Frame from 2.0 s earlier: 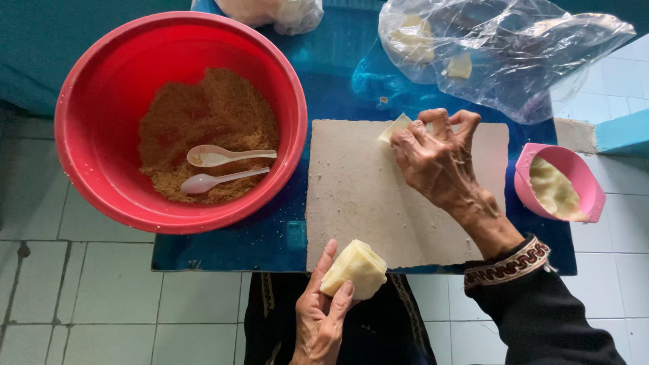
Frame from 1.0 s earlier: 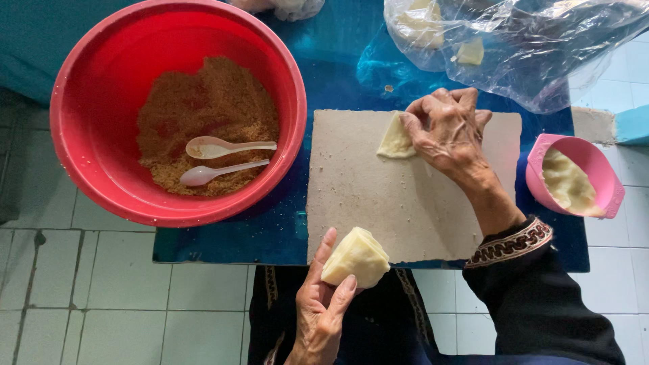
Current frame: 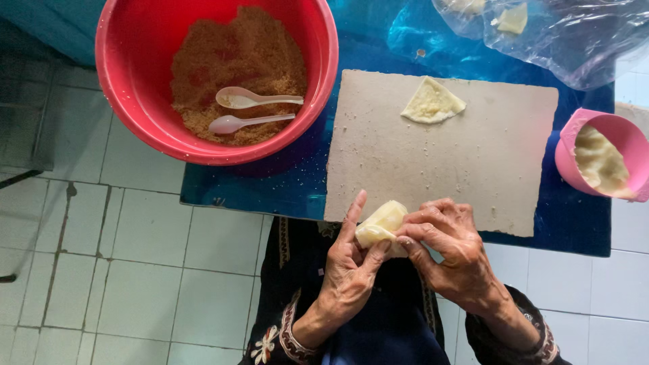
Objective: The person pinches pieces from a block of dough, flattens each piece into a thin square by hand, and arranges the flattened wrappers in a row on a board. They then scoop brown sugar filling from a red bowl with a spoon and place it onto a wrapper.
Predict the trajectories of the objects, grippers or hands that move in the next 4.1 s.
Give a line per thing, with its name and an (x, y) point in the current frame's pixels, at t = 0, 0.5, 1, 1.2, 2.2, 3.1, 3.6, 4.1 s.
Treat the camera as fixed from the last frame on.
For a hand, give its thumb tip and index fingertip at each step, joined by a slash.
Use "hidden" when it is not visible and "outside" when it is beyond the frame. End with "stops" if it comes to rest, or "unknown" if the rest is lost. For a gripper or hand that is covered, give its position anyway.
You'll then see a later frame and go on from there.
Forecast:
stack of pale dough wrappers: (383, 227) (385, 225) (378, 236) (377, 236) (371, 238) (372, 239) (378, 231) (385, 231)
thin dough wrapper: hidden (383, 239) (462, 129) (427, 103) (417, 117) (419, 116) (432, 107) (432, 107)
left hand: (388, 243)/(360, 192) (396, 259)/(365, 199) (371, 247)/(355, 203) (372, 247)/(356, 203) (366, 251)/(350, 207) (367, 253)/(351, 208) (374, 257)/(354, 199) (391, 257)/(363, 198)
right hand: (396, 245)/(397, 233) (405, 242)/(404, 231) (481, 132)/(475, 124) (447, 103)/(446, 97) (421, 105)/(424, 95) (431, 100)/(431, 95) (405, 240)/(402, 222) (406, 247)/(408, 236)

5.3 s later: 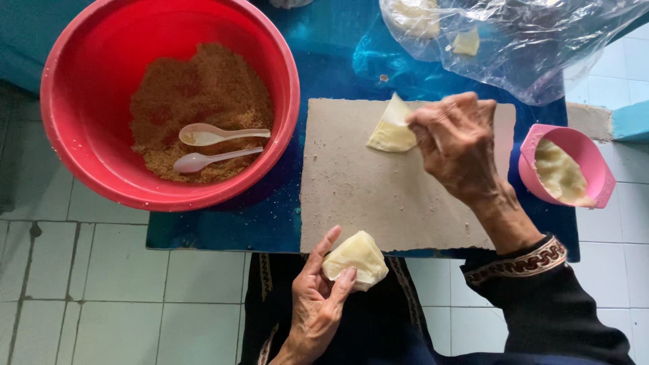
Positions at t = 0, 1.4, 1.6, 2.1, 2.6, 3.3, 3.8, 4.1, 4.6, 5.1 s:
thin dough wrapper: (398, 122) (397, 132) (398, 134) (396, 140) (396, 143) (400, 138) (400, 138) (400, 138) hidden hidden
thin dough wrapper: hidden hidden hidden hidden hidden hidden (394, 232) (428, 147) (399, 144) (403, 146)
left hand: (353, 271)/(338, 229) (353, 276)/(337, 233) (353, 276)/(336, 233) (351, 274)/(334, 233) (352, 276)/(335, 234) (360, 283)/(341, 227) (360, 274)/(340, 226) (352, 276)/(332, 228) (353, 277)/(331, 229) (359, 283)/(332, 224)
right hand: (412, 124)/(413, 120) (403, 150)/(408, 146) (403, 155)/(407, 152) (408, 147)/(413, 136) (406, 139)/(418, 131) (376, 276)/(378, 249) (409, 242)/(404, 228) (439, 152)/(444, 137) (412, 160)/(409, 152) (386, 261)/(386, 244)

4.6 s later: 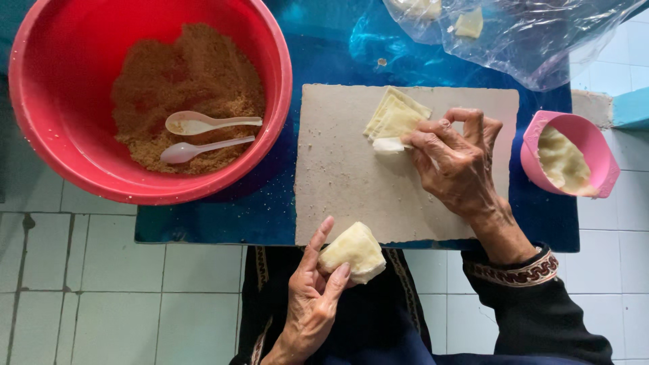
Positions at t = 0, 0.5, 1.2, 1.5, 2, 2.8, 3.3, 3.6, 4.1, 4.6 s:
thin dough wrapper: hidden hidden hidden (401, 212) (395, 141) (393, 143) (395, 143) (392, 143) (401, 141) (401, 141)
left hand: (350, 268)/(327, 219) (356, 274)/(329, 214) (362, 267)/(340, 217) (355, 268)/(336, 219) (351, 268)/(332, 220) (345, 268)/(326, 220) (347, 268)/(328, 221) (347, 268)/(327, 222) (358, 276)/(332, 216) (366, 267)/(339, 214)
right hand: (410, 148)/(408, 141) (383, 252)/(384, 236) (373, 270)/(379, 254) (420, 214)/(414, 209) (406, 147)/(410, 140) (401, 131)/(402, 122) (411, 135)/(411, 128) (403, 123)/(408, 121) (387, 241)/(386, 229) (382, 271)/(381, 257)

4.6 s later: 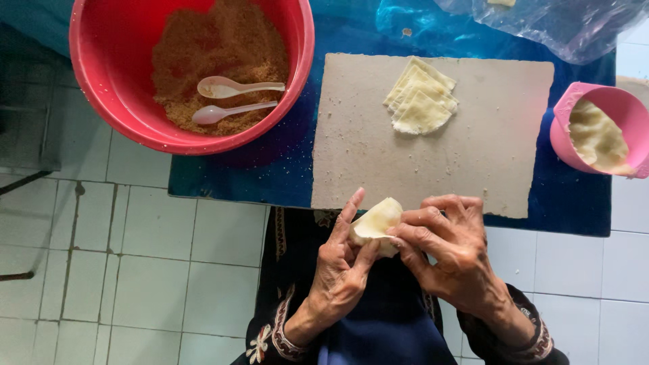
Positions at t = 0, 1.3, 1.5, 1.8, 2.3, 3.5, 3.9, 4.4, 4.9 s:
stack of pale dough wrappers: (378, 225) (365, 234) (365, 234) (367, 232) (376, 222) (381, 237) (372, 242) stops
thin dough wrapper: hidden hidden hidden hidden hidden (392, 248) (439, 191) (416, 129) (421, 136)
left hand: (381, 242)/(357, 190) (363, 244)/(346, 198) (361, 245)/(345, 200) (364, 243)/(347, 196) (374, 247)/(351, 189) (376, 254)/(366, 199) (368, 250)/(353, 200) stops
right hand: (396, 246)/(396, 231) (437, 142)/(433, 135) (431, 146)/(428, 138) (423, 147)/(423, 135) (393, 246)/(393, 231) (400, 247)/(403, 231) (459, 194)/(452, 185) (434, 144)/(431, 136) (434, 150)/(434, 141)

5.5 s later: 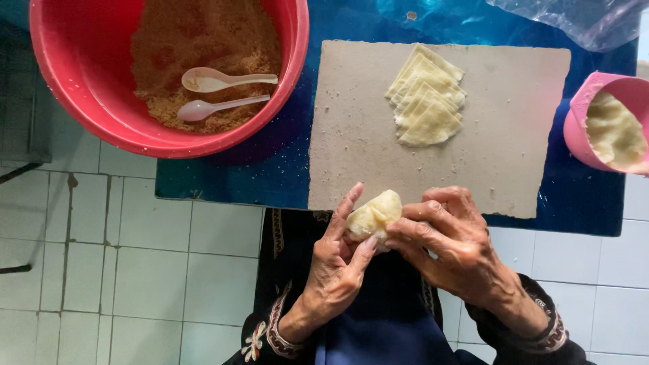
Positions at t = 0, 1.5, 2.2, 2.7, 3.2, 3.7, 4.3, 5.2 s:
stack of pale dough wrappers: (375, 218) (363, 236) (364, 235) (365, 228) (373, 221) (376, 233) (368, 236) (364, 238)
thin dough wrapper: hidden hidden hidden hidden hidden (385, 231) (429, 131) (477, 83)
left hand: (378, 241)/(356, 185) (360, 246)/(344, 198) (360, 245)/(345, 198) (364, 247)/(343, 195) (374, 251)/(358, 188) (376, 240)/(360, 193) (367, 243)/(349, 195) (363, 245)/(348, 199)
right hand: (393, 244)/(394, 225) (438, 150)/(440, 142) (431, 131)/(430, 118) (438, 125)/(435, 104) (389, 242)/(390, 226) (397, 236)/(398, 223) (441, 151)/(432, 137) (489, 92)/(492, 88)

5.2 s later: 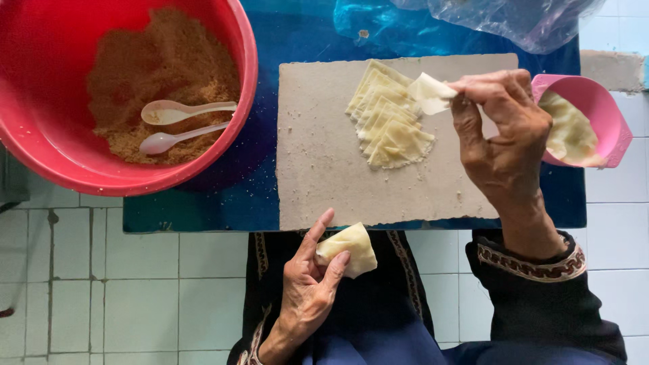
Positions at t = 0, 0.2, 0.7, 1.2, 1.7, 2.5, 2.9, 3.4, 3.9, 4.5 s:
stack of pale dough wrappers: (348, 249) (348, 249) (347, 249) (350, 243) (356, 235) (360, 240) (362, 240) (360, 245) (345, 246) (345, 247)
thin dough wrapper: (431, 93) (397, 150) (395, 161) (401, 148) (400, 158) (400, 158) (400, 158) (400, 158) (400, 158) hidden
thin dough wrapper: hidden hidden hidden hidden hidden hidden hidden (381, 241) (419, 133) (405, 162)
left hand: (347, 256)/(329, 211) (347, 256)/(329, 212) (347, 259)/(327, 212) (352, 261)/(326, 207) (358, 256)/(336, 200) (364, 257)/(342, 201) (366, 258)/(345, 205) (356, 254)/(338, 209) (342, 254)/(321, 209) (343, 256)/(322, 209)
right hand: (449, 98)/(451, 95) (416, 156)/(408, 147) (398, 162)/(399, 145) (394, 172)/(397, 158) (371, 259)/(367, 239) (380, 261)/(376, 248) (384, 257)/(385, 248) (386, 249)/(387, 236) (428, 148)/(434, 145) (408, 176)/(407, 169)

